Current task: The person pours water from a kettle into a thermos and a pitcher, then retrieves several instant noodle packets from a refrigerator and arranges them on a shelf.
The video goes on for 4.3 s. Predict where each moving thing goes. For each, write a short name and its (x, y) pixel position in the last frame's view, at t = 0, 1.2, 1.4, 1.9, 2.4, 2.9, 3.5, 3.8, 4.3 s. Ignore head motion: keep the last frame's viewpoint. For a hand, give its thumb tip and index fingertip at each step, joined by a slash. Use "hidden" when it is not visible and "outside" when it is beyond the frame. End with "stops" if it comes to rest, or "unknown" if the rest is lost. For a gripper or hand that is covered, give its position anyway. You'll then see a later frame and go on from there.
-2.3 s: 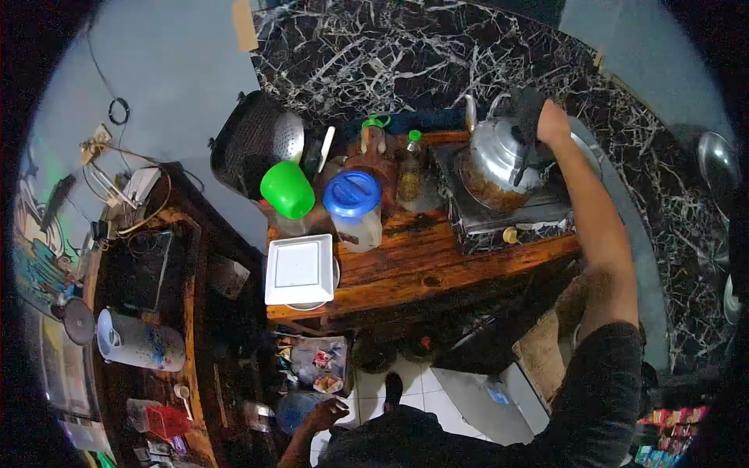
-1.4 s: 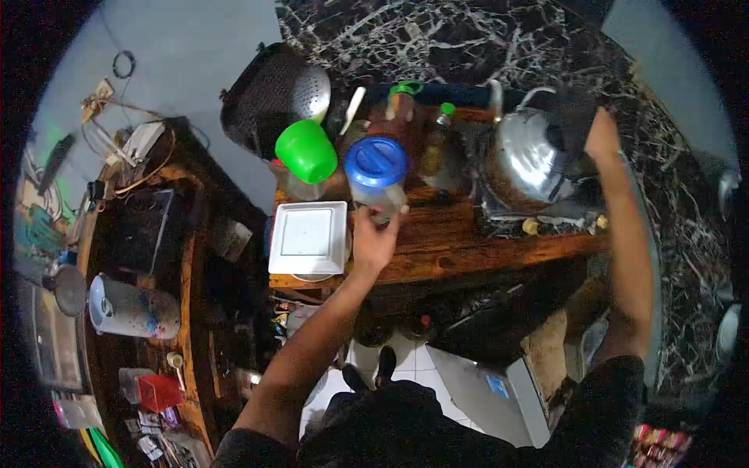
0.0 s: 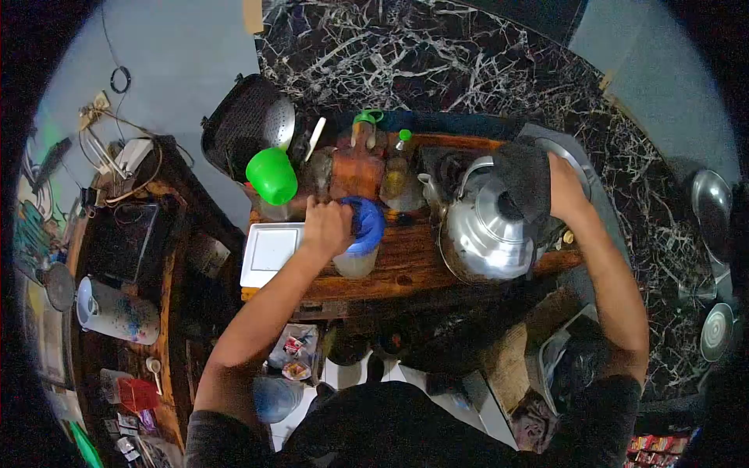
silver metal kettle: (489, 230) (510, 219) (492, 211) (457, 193) (446, 183) (444, 167) (442, 153) (444, 147) (446, 140)
dark cloth: (524, 181) (549, 167) (516, 150) (427, 134) (397, 144) (387, 140) (382, 129) (381, 125) (378, 120)
round blue pitcher lid: (358, 225) (408, 244) stops
left hand: (346, 224)/(338, 221) (313, 259)/(301, 248) (302, 243)/(319, 257) (300, 244)/(317, 260) (300, 243)/(323, 256) (302, 244)/(322, 259) (304, 240)/(321, 260) stops
right hand: (519, 183)/(519, 157) (541, 172)/(539, 142) (518, 151)/(513, 125) (437, 119)/(415, 96) (410, 130)/(385, 115) (404, 120)/(389, 115) (399, 107)/(381, 101) (393, 99)/(384, 94) (386, 93)/(376, 91)

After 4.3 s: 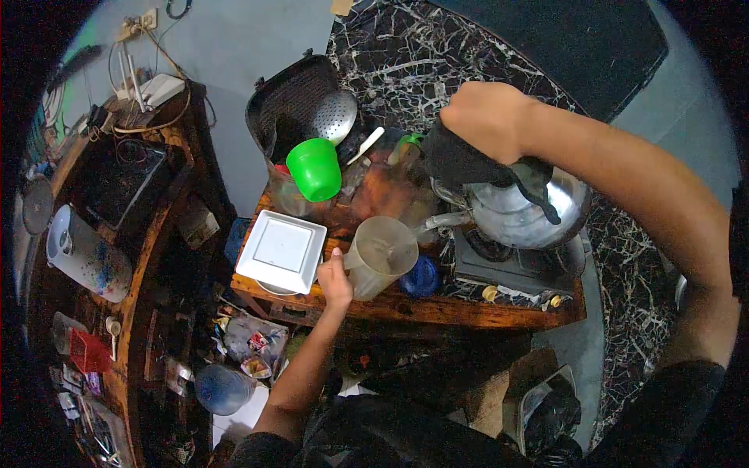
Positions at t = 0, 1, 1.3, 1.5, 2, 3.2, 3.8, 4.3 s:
silver metal kettle: (527, 201) (526, 206) (523, 201) (524, 200) (526, 199) (516, 213) (523, 217) (509, 215)
dark cloth: (470, 159) (468, 163) (464, 161) (465, 159) (467, 157) (478, 157) (550, 163) (544, 187)
translucent plastic pitcher: (380, 256) (384, 258) (385, 258) (384, 257) (385, 256) (381, 253) (370, 249) (367, 248)
left hand: (334, 247)/(345, 270) (340, 249)/(347, 271) (338, 246)/(347, 271) (339, 246)/(346, 273) (338, 246)/(351, 260) (333, 245)/(352, 254) (322, 248)/(342, 256) (314, 248)/(331, 248)
right hand: (489, 138)/(478, 131) (488, 147)/(475, 139) (487, 143)/(476, 136) (489, 141)/(475, 135) (492, 140)/(475, 130) (500, 155)/(493, 141) (550, 164)/(556, 157) (545, 187)/(555, 181)

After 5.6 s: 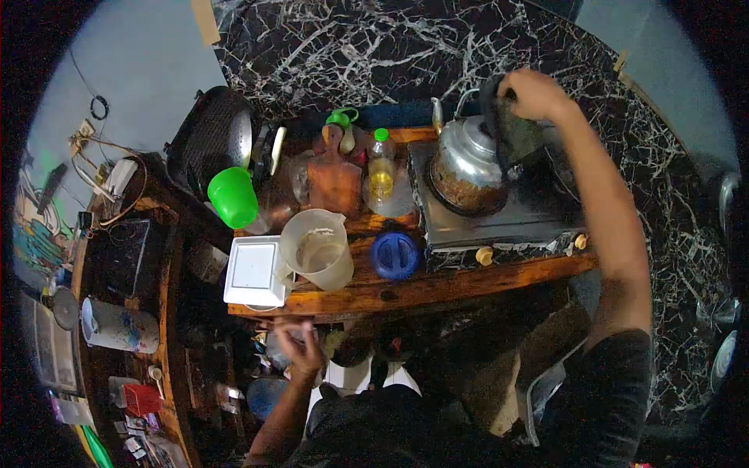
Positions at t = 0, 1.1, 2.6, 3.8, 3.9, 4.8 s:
dark cloth: (510, 123) (492, 130) stops
round blue pitcher lid: (394, 255) (358, 327) (308, 220) stops
cream thermos pump stopper with tube: (156, 374) (156, 374) (156, 374) (172, 368) (172, 367) (138, 372)
left hand: (306, 323)/(298, 325) (339, 335)/(330, 329) (202, 363)/(196, 361) (164, 378)/(164, 376) (164, 382)/(164, 382) (148, 381)/(137, 367)
right hand: (517, 106)/(503, 89) (393, 236)/(394, 223) (293, 319)/(292, 287) (170, 376)/(172, 364) (172, 373)/(169, 358) (153, 376)/(149, 360)

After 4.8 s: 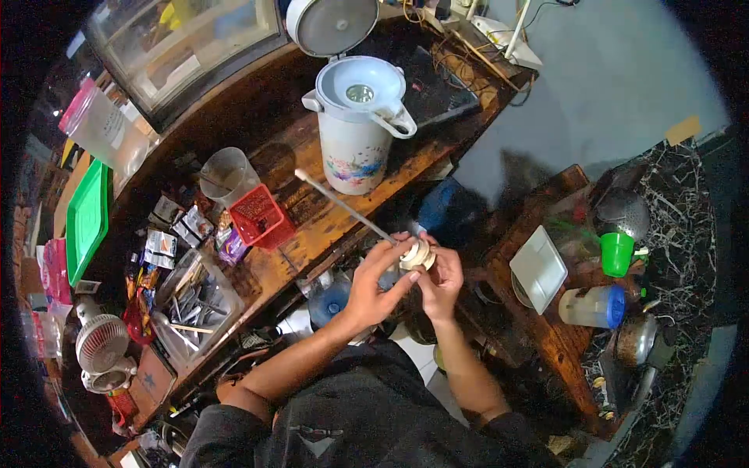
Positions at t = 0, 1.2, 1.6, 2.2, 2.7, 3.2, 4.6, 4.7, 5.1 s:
cream thermos pump stopper with tube: (414, 254) (404, 237) (401, 258) (373, 276) (347, 273) (328, 241) (356, 50) (356, 52) (339, 48)
left hand: (414, 276)/(411, 242) (398, 254)/(380, 228) (392, 278)/(386, 246) (369, 296)/(367, 265) (343, 286)/(341, 260) (314, 263)/(335, 216) (352, 69)/(373, 41) (347, 72)/(370, 46) (338, 65)/(353, 41)
right hand: (414, 268)/(431, 248) (424, 238)/(422, 217) (409, 273)/(416, 237) (380, 291)/(383, 261) (356, 284)/(357, 251) (350, 231)/(357, 213) (351, 175)/(393, 135) (351, 171)/(398, 136) (339, 157)/(384, 121)

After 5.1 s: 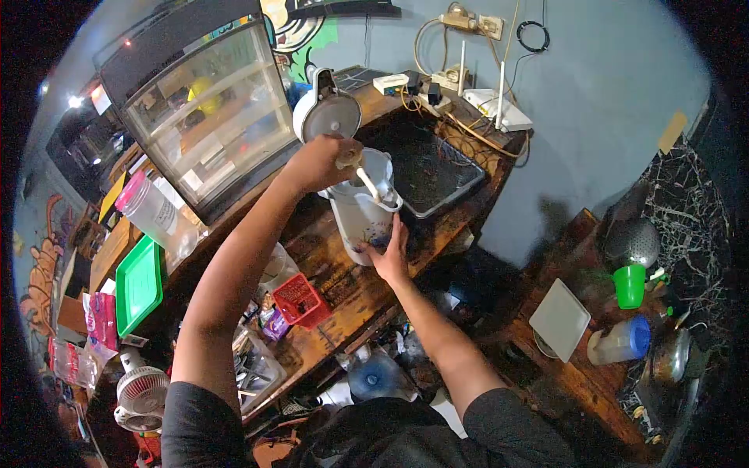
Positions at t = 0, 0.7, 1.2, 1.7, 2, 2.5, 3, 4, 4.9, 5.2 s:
white hinged thermos lid: (328, 116) (328, 116) (319, 107) (317, 113) (337, 140) (345, 140) (344, 136) (339, 150) stops
left hand: (350, 174)/(359, 149) (336, 169)/(348, 158) (301, 96)/(290, 86) (304, 115)/(296, 101) (323, 152)/(316, 130) (365, 133)/(324, 109) (358, 140)/(335, 111) (445, 416)/(454, 406) outside outside
right hand: (364, 247)/(398, 212) (349, 231)/(383, 200) (385, 247)/(402, 228) (432, 224)/(442, 210) (413, 219)/(415, 206) (415, 203)/(417, 189) (424, 228)/(423, 217) (466, 422)/(470, 410) outside outside

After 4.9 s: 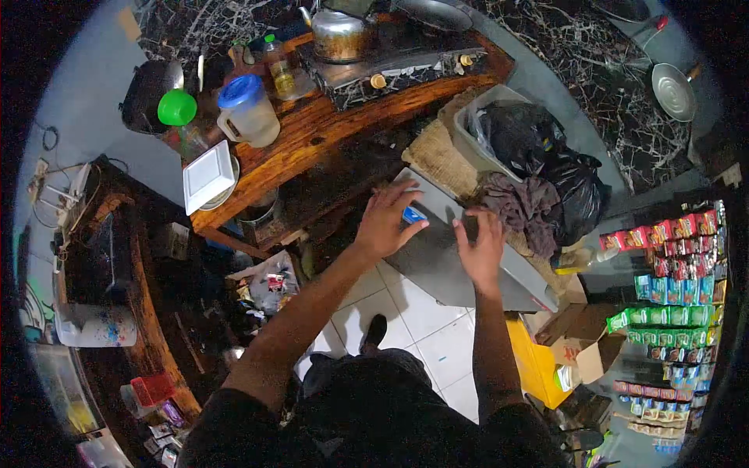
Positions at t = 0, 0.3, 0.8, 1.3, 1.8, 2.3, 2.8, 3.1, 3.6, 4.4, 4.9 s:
grey refrigerator door: (468, 252) (474, 261) (468, 254) (470, 257) (459, 314) (471, 353) (488, 366) (501, 369) (509, 375) stops
left hand: (423, 223)/(418, 193) (413, 218)/(421, 181) (414, 208)/(421, 178) (406, 219)/(408, 191) (326, 283)/(336, 278) (363, 319)/(377, 318) (398, 340)/(412, 340) (412, 343)/(424, 342) (439, 355)/(443, 351) (463, 348)/(470, 332) (452, 360)/(456, 355)
right hand: (458, 221)/(471, 215) (417, 223)/(423, 197) (419, 211)/(426, 183) (411, 218)/(419, 193) (409, 318)/(412, 302) (481, 415)/(469, 386) (526, 431)/(511, 407) (538, 431)/(526, 408) (452, 406)/(455, 402) (445, 393)/(448, 386) (466, 401)/(461, 389)

